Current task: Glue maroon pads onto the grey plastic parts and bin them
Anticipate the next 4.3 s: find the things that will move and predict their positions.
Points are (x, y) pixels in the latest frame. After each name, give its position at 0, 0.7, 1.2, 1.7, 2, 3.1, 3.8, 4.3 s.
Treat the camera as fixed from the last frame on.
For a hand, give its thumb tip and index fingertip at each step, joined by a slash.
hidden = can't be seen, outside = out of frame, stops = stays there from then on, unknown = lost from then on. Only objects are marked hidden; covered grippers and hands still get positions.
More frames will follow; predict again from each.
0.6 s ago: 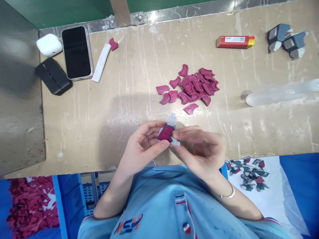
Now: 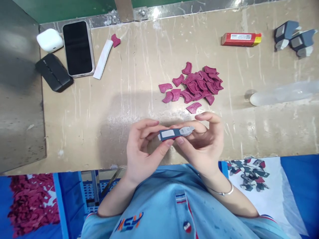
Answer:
grey plastic part with maroon pad: (174, 133) (183, 136) (190, 145) (188, 147) (244, 147) (277, 111) stops
grey plastic part: hidden hidden hidden outside outside outside (148, 128) (155, 125)
clear glue bottle: (284, 94) (284, 94) (284, 94) (284, 94) (284, 94) (284, 94) (284, 94) (261, 61)
left hand: (174, 141)/(160, 127) (183, 147)/(167, 132) (188, 149)/(177, 144) (179, 144)/(174, 142) (162, 133)/(160, 132) outside (152, 131)/(136, 135) (162, 132)/(147, 113)
right hand: (174, 137)/(197, 121) (181, 138)/(196, 119) (189, 137)/(181, 130) (181, 151)/(181, 143) (242, 150)/(230, 147) (277, 133)/(266, 134) (282, 89)/(266, 93) (228, 81)/(248, 62)

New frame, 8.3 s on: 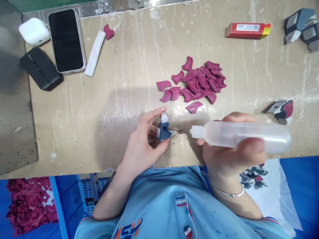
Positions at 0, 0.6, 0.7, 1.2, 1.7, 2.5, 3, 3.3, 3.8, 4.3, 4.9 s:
grey plastic part: (164, 130) (163, 131) (163, 130) (162, 131) (162, 130) (161, 129) (158, 131) stops
clear glue bottle: (242, 136) (292, 101) stops
maroon pad: (211, 98) (211, 98) (211, 98) (210, 112) (200, 115) (162, 130) (157, 133) stops
left hand: (167, 139)/(165, 112) (166, 139)/(162, 115) (166, 139)/(161, 116) (164, 139)/(161, 114) (165, 138)/(161, 113) (161, 140)/(161, 113) (164, 140)/(155, 115) (163, 140)/(156, 115) (163, 139)/(157, 115) (164, 134)/(155, 119) (165, 138)/(154, 121)
right hand: (251, 137)/(214, 108) (239, 113)/(221, 107) (217, 111)/(209, 105) (214, 118)/(199, 113) (202, 128)/(192, 124) (166, 140)/(154, 137) (168, 141)/(170, 137) (165, 143)/(174, 138) (164, 144)/(169, 145) (165, 141)/(174, 142) (164, 143)/(171, 144)

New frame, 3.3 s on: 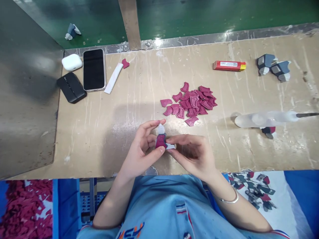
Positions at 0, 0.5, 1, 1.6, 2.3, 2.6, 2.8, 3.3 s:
grey plastic part: (161, 139) (161, 139) (163, 138) (162, 138) (170, 137) (170, 140) stops
maroon pad: (160, 141) (159, 141) (160, 138) (160, 140) (165, 142) (167, 144) (169, 146) (165, 145)
left hand: (166, 147)/(160, 126) (166, 146)/(161, 126) (167, 141)/(159, 129) (168, 144)/(159, 130) (166, 144)/(155, 121) (166, 145)/(152, 122) (166, 145)/(152, 123) (170, 146)/(156, 126)
right hand: (168, 150)/(175, 145) (167, 151)/(171, 151) (168, 149)/(175, 148) (167, 150)/(173, 150) (170, 139)/(186, 132) (166, 144)/(184, 130) (165, 146)/(180, 129) (170, 143)/(187, 141)

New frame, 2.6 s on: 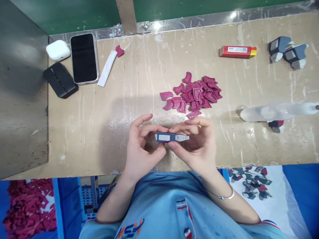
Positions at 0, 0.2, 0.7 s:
right hand: (167, 142)/(186, 127) (166, 143)/(182, 126) (170, 141)/(190, 138)

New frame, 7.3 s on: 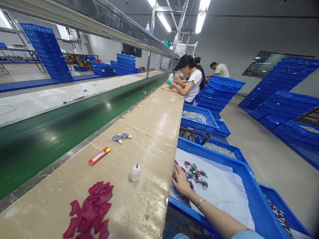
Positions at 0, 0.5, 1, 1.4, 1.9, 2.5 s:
pile of maroon pads: (92, 210) (92, 210) (92, 210) (96, 212) (84, 216) (94, 203)
right hand: (171, 176)/(170, 166) (169, 148)/(169, 138) (147, 145)/(146, 141) (150, 143)/(148, 141) stops

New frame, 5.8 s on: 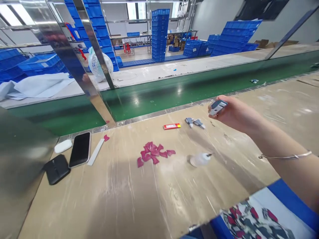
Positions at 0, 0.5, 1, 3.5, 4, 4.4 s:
clear glue bottle: (200, 159) (200, 159) (200, 159) (163, 203) hidden hidden
grey plastic part: (217, 108) outside (159, 204) (144, 202) stops
right hand: (210, 98)/(214, 107) outside/(167, 230) (149, 217)/(145, 176) (164, 207)/(168, 199) unknown

